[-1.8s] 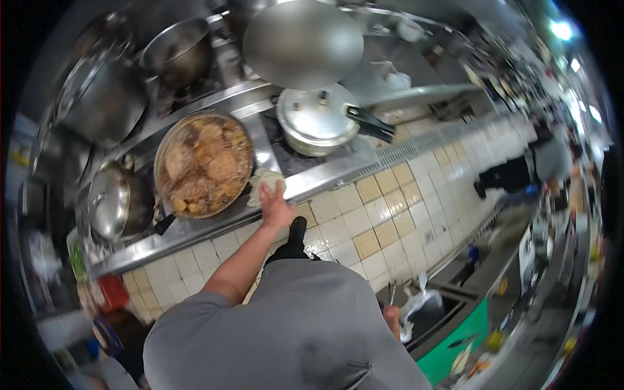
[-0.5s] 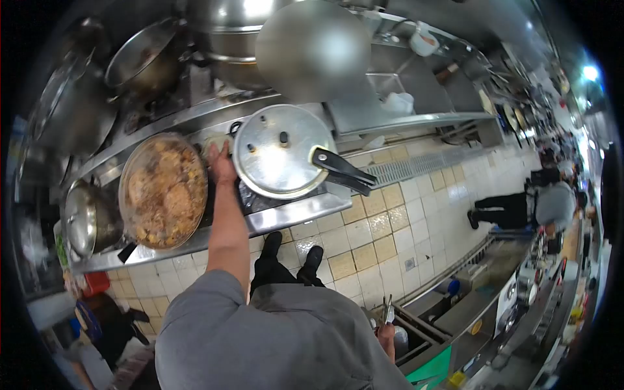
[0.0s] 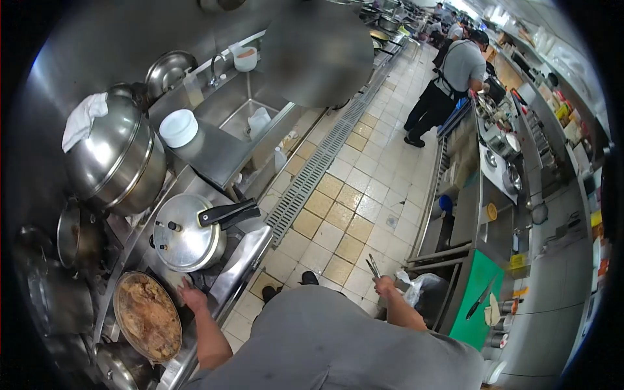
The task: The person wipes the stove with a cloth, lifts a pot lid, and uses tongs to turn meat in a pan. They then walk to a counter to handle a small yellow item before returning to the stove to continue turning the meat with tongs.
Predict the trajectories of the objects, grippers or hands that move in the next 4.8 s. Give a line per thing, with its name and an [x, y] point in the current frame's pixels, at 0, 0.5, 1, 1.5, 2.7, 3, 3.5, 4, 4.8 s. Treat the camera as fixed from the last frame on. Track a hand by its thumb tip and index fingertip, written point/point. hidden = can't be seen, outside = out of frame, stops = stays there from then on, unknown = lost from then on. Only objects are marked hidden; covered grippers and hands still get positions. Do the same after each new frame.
beige wiping cloth: [179, 284] [200, 302] stops
domed steel pot lid: [115, 369] [115, 369] [115, 369] [115, 369] [117, 371] [110, 374] [102, 382] [115, 371] [116, 373]
metal tongs: [374, 268] [349, 253] [358, 242] [261, 301] [188, 341] [314, 359] [335, 362] [291, 335] [210, 294]
left hand: [192, 289]/[184, 276] [217, 310]/[207, 297] [228, 347]/[217, 342] outside [110, 377]/[107, 374] [101, 379]/[99, 376] [93, 385]/[91, 383] [109, 375]/[108, 374] [108, 379]/[106, 372]
right hand: [374, 277]/[375, 282] [352, 258]/[353, 261] [359, 248]/[358, 254] [272, 311]/[273, 306] [203, 355]/[204, 346] [312, 366]/[321, 364] [331, 367]/[340, 367] [292, 344]/[299, 340] [218, 306]/[219, 297]

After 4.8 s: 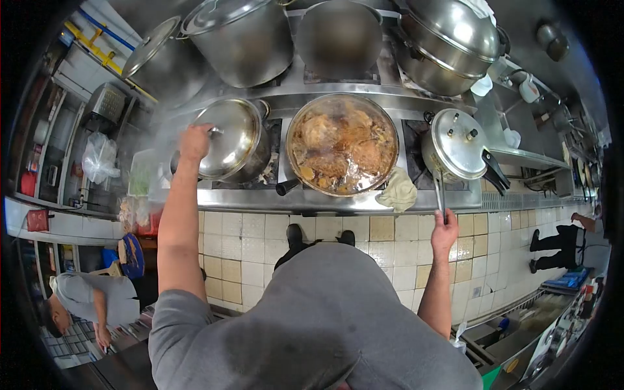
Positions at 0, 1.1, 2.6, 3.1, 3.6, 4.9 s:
metal tongs: [441, 197] [316, 156] [367, 161] [354, 159] [362, 163] [356, 176]
large piece of browned meat: [331, 163] [327, 158] [341, 158] [339, 159] [339, 157] [345, 154]
left hand: [204, 131]/[212, 124] [284, 195]/[278, 180] stops
right hand: [437, 210]/[442, 206] [337, 174]/[339, 173] [378, 176]/[383, 176] [366, 173]/[371, 171] [373, 181]/[378, 180] [363, 191]/[370, 189]

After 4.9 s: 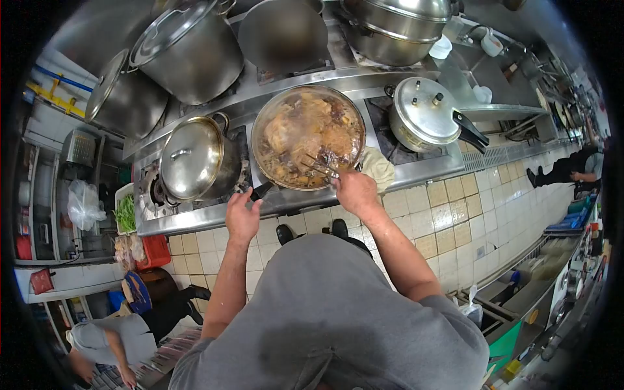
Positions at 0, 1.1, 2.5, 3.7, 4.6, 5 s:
metal tongs: [321, 167] [448, 354] [487, 356] stops
left hand: [260, 201]/[251, 187] [440, 259]/[450, 254] [552, 229]/[550, 227] [568, 199]/[567, 198] [577, 207]/[575, 206] [567, 200]/[564, 199]
right hand: [335, 179]/[342, 176] [451, 358]/[450, 362] [543, 315]/[544, 318] unknown

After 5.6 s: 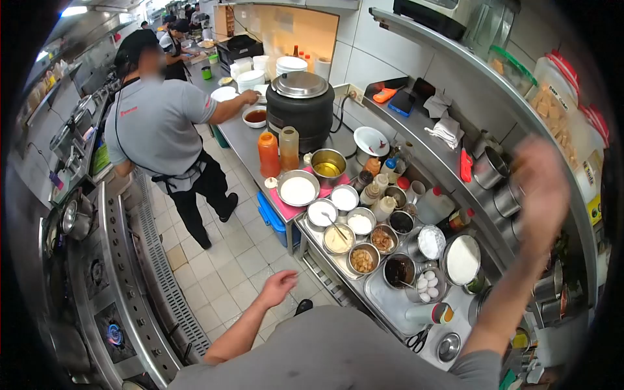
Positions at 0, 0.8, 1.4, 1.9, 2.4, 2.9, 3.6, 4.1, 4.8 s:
small yellow packet: hidden [419, 378] outside hidden hidden hidden hidden hidden hidden
left hand: [293, 281]/[294, 273] [416, 376]/[421, 373] outside unknown
right hand: [534, 161]/[531, 143] [424, 382]/[426, 382] outside unknown

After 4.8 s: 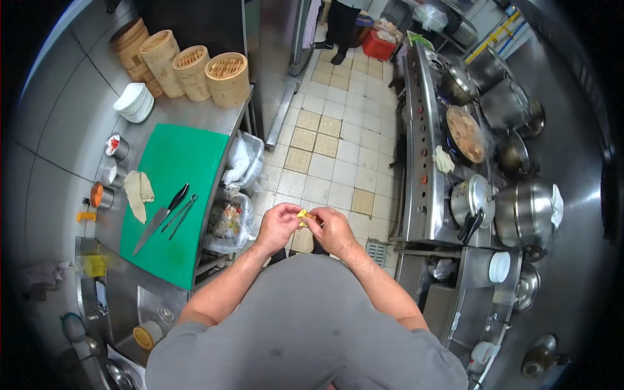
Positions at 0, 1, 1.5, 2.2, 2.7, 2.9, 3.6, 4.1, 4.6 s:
left hand: [301, 216]/[301, 208] [271, 235]/[269, 238] [305, 92]/[305, 93] [451, 71]/[456, 72] [467, 75]/[469, 77] [474, 68]/[474, 69] [470, 62]/[471, 63] [469, 74]/[472, 77] [438, 89]/[443, 95]
right hand: [308, 217]/[313, 212] [376, 125]/[374, 130] [400, 187]/[401, 194] [410, 157]/[406, 161] [445, 111]/[442, 113] [461, 86]/[460, 87] [456, 78]/[457, 81] [388, 109]/[384, 112] [299, 130]/[297, 133]

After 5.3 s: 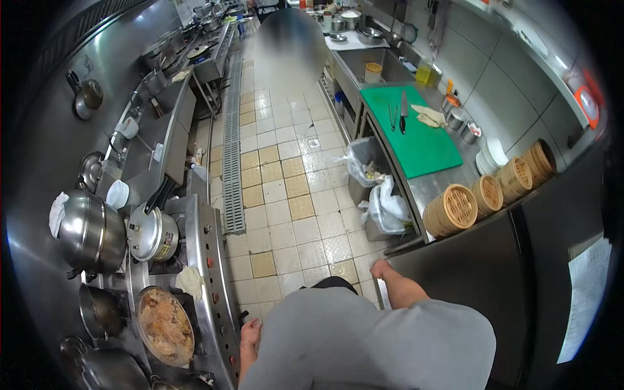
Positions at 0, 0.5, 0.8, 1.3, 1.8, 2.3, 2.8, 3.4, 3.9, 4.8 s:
metal tongs: [393, 116] [393, 116] [359, 125] [299, 144] [195, 291] [161, 329] [169, 329] [167, 340] [165, 331] [154, 341]
large piece of browned meat: [185, 322] [185, 322] [185, 322] [185, 322] [185, 322] [185, 322] [187, 313] stops
left hand: [260, 321]/[256, 316] [266, 309]/[264, 308] [279, 300]/[276, 303] [295, 334]/[293, 338] [225, 370]/[219, 374] [190, 367]/[183, 372] stops
right hand: [371, 266]/[375, 266] [376, 132]/[380, 133] [386, 124]/[391, 125] [304, 157]/[300, 154] [209, 285]/[200, 279] [169, 316]/[166, 315] [178, 318]/[174, 316] [170, 327]/[166, 327] [170, 317]/[167, 316] [156, 326]/[157, 323]

